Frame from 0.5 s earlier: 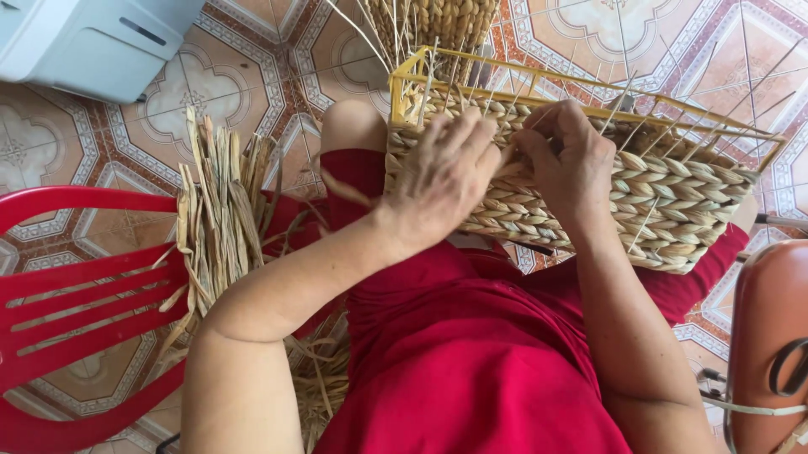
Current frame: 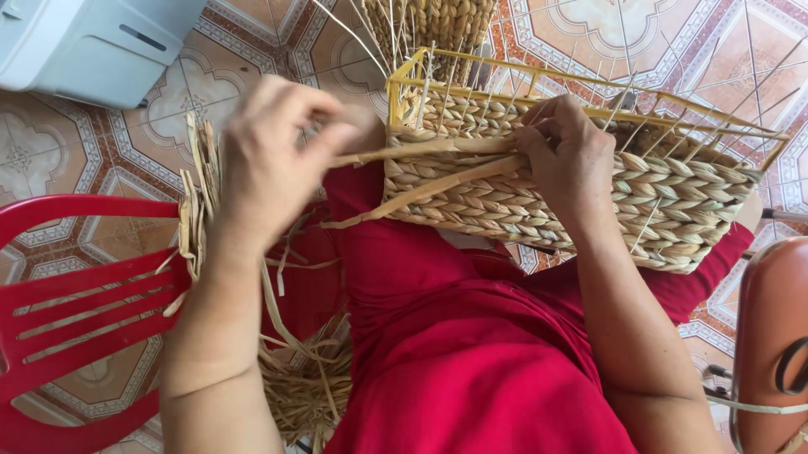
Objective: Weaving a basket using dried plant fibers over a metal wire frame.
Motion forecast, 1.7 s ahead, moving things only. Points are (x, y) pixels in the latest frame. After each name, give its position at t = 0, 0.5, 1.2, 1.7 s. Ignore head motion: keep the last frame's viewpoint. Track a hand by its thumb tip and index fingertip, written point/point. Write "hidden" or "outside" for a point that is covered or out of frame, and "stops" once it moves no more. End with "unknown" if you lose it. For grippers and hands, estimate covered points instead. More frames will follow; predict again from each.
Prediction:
dried plant fiber strand: (423, 149) (357, 161) (357, 167) (441, 187)
dried plant fiber strand: (427, 190) (489, 155) (471, 76) (456, 137)
left hand: (374, 148)/(353, 137) (461, 141)/(460, 136) (516, 126)/(519, 120) (436, 139)/(434, 132)
right hand: (523, 130)/(535, 120) (515, 157)/(513, 122) (535, 131)/(538, 117) (516, 132)/(519, 123)

